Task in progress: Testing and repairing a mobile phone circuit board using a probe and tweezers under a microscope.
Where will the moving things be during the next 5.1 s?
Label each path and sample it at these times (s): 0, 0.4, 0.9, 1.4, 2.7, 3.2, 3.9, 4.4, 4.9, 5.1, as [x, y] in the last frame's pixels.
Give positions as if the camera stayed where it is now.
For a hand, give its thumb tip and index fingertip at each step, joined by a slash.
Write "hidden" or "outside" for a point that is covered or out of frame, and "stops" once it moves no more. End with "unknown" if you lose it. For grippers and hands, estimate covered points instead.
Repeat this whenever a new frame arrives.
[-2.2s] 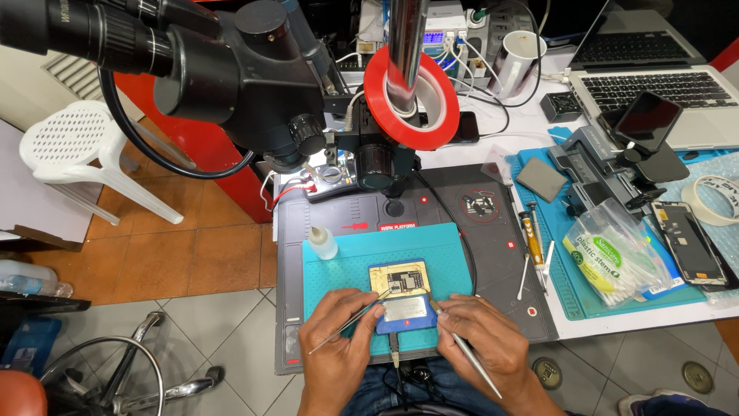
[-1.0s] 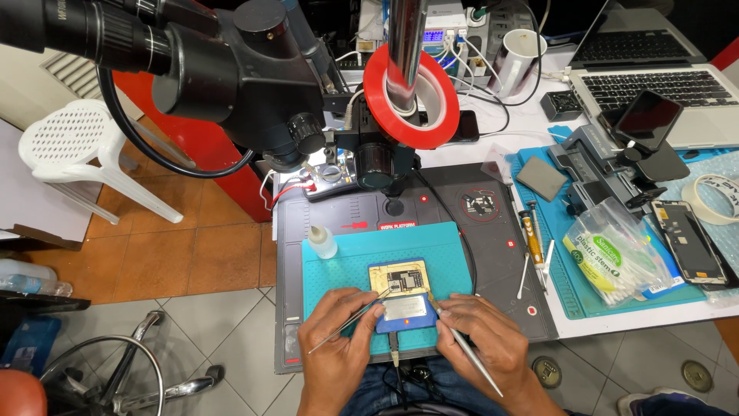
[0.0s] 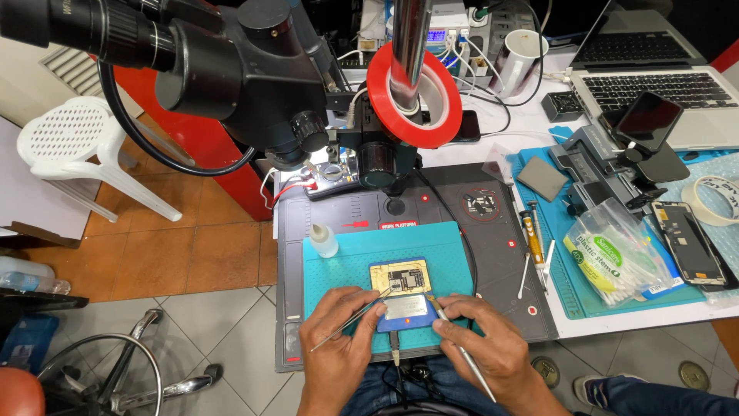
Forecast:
silver craft knife probe: [462, 349] [462, 348] [461, 348] [461, 348] [475, 339] stops
right hand: [441, 338]/[438, 320] [441, 339]/[438, 319] [441, 339]/[438, 320] [440, 340]/[437, 320] [454, 326]/[447, 307] [453, 330]/[448, 310] [449, 323]/[445, 309] stops

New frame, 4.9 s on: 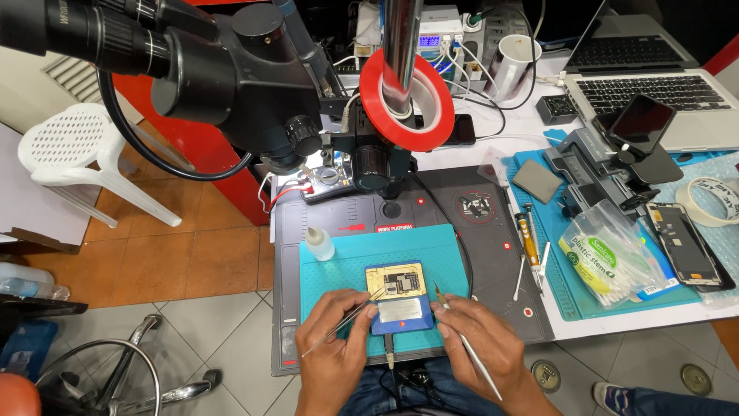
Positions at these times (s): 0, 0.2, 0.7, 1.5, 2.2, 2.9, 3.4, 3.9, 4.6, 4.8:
metal tweezers: [342, 324] [342, 324] [341, 323] [342, 323] [343, 324] [320, 332] [336, 325] [342, 324] stops
silver craft knife probe: [468, 343] [467, 343] [467, 342] [466, 344] [462, 347] [486, 344] [479, 345] stops
left hand: [371, 308]/[369, 297] [371, 308]/[369, 297] [371, 308]/[369, 297] [373, 308]/[370, 298] [373, 308]/[371, 299] [354, 307]/[356, 300] [369, 309]/[366, 299] stops
right hand: [444, 327]/[439, 312] [444, 326]/[439, 313] [445, 326]/[439, 314] [426, 337]/[438, 315] [438, 331]/[443, 312] [467, 332]/[462, 310] [448, 328]/[450, 315] [452, 327]/[449, 313] [453, 325]/[456, 316] [449, 325]/[455, 320]

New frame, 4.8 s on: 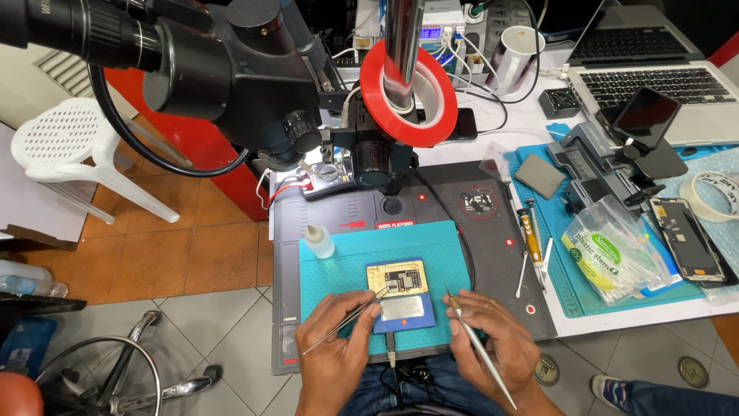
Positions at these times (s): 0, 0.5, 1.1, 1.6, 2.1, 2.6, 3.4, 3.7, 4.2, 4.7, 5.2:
silver craft knife probe: [480, 348] [474, 345] [473, 344] [473, 345] [473, 347] [473, 347] [472, 348] [472, 348] [473, 347] [472, 347] [464, 346]
right hand: [451, 322]/[457, 317] [450, 322]/[454, 315] [448, 325]/[453, 315] [447, 324]/[452, 318] [447, 325]/[453, 318] [447, 326]/[452, 318] [446, 326]/[452, 318] [445, 325]/[451, 318] [446, 327]/[451, 317] [447, 326]/[452, 324] [439, 320]/[441, 323]

